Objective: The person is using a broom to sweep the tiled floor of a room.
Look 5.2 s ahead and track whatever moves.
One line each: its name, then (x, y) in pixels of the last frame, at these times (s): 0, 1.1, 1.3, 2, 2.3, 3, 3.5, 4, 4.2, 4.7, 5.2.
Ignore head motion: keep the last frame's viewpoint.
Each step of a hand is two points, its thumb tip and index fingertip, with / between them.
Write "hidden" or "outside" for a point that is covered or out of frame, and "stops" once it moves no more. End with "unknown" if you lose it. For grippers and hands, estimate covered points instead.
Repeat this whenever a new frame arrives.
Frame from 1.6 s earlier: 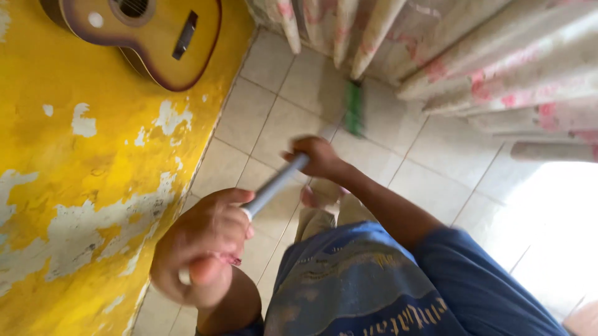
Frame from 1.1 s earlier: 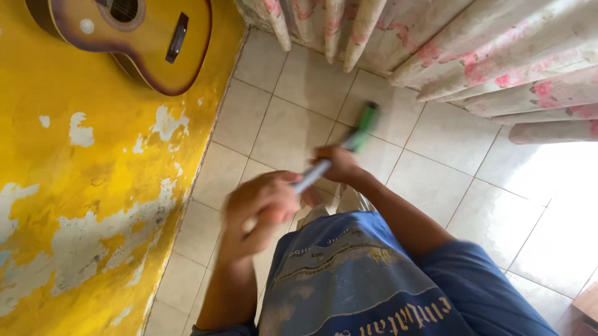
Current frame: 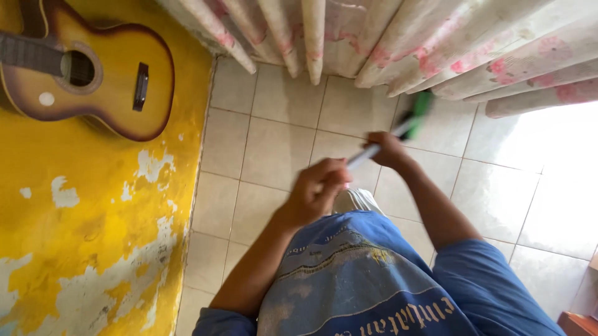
green broom with grey handle: (370, 151) (334, 158) (319, 152) (296, 167) (332, 155) (350, 132) (344, 162) (376, 178) (406, 171) (315, 241) (366, 269)
left hand: (344, 178)/(346, 179) (287, 186)/(282, 188) (232, 181)/(237, 184) (245, 229)/(234, 223) (256, 168)/(265, 173) (324, 162)/(318, 163) (338, 204)/(331, 201) (387, 262)/(367, 249) (387, 209)/(380, 212) outside outside
right hand: (363, 149)/(371, 148) (332, 158)/(339, 158) (319, 152)/(328, 153) (292, 169)/(297, 167) (330, 160)/(336, 155) (337, 135)/(344, 134) (321, 168)/(320, 162) (344, 178)/(352, 177) (382, 166)/(390, 168) (278, 216)/(286, 209) (336, 234)/(342, 231)

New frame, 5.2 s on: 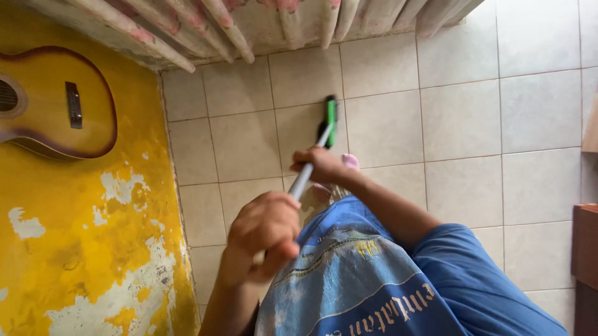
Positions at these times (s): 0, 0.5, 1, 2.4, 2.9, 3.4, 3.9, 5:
green broom with grey handle: (306, 171) (338, 175) (479, 93) (565, 73) (571, 141) outside outside outside
left hand: (301, 246)/(289, 239) (365, 304)/(330, 303) outside/(584, 104) outside outside outside outside outside
right hand: (293, 171)/(299, 167) (306, 183)/(311, 176) (416, 122)/(418, 118) (471, 100)/(480, 96) (473, 152)/(476, 146) (520, 207)/(518, 197) (575, 140)/(573, 134) outside

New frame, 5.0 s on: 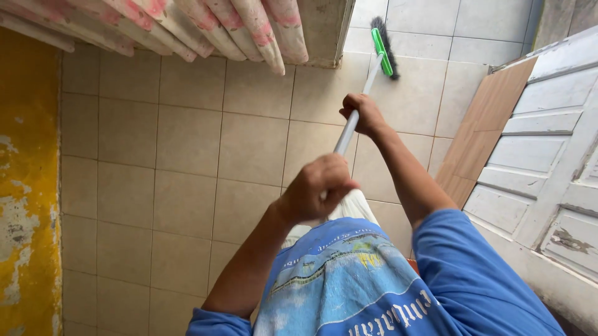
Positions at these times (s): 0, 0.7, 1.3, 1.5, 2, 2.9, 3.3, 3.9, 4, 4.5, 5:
green broom with grey handle: (353, 119) (358, 137) (410, 142) (411, 148) (432, 82) (478, 110) (429, 125) (350, 150) (333, 183) outside outside
left hand: (357, 184)/(337, 188) (388, 210)/(362, 211) (427, 231)/(385, 188) (512, 70)/(468, 110) (497, 160)/(449, 147) (533, 188)/(486, 173) (559, 150)/(479, 135) (371, 190)/(344, 200) (341, 169)/(325, 188) outside outside
right hand: (343, 111)/(347, 109) (338, 131)/(346, 128) (376, 131)/(381, 124) (381, 146)/(383, 145) (403, 70)/(407, 71) (457, 88)/(459, 92) (401, 78)/(400, 84) (334, 136)/(339, 139) (329, 139)/(332, 144) (264, 314)/(262, 298) outside

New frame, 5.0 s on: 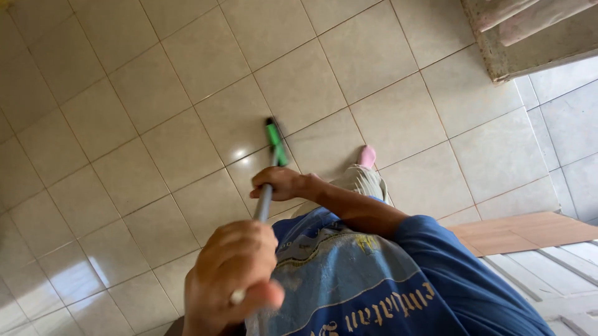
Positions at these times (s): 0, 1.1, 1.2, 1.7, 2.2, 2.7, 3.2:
green broom with grey handle: (266, 193) (246, 213) (275, 204) (267, 217) (264, 220) (277, 199) (257, 163)
left hand: (289, 288)/(266, 269) outside/(234, 318) (227, 332)/(229, 319) outside outside/(244, 327) outside (251, 234)/(245, 241)
right hand: (253, 200)/(265, 192) (248, 215)/(260, 203) (280, 202)/(292, 193) (268, 209)/(284, 201) (266, 213)/(279, 203) (281, 180)/(297, 178) (269, 172)/(262, 168)

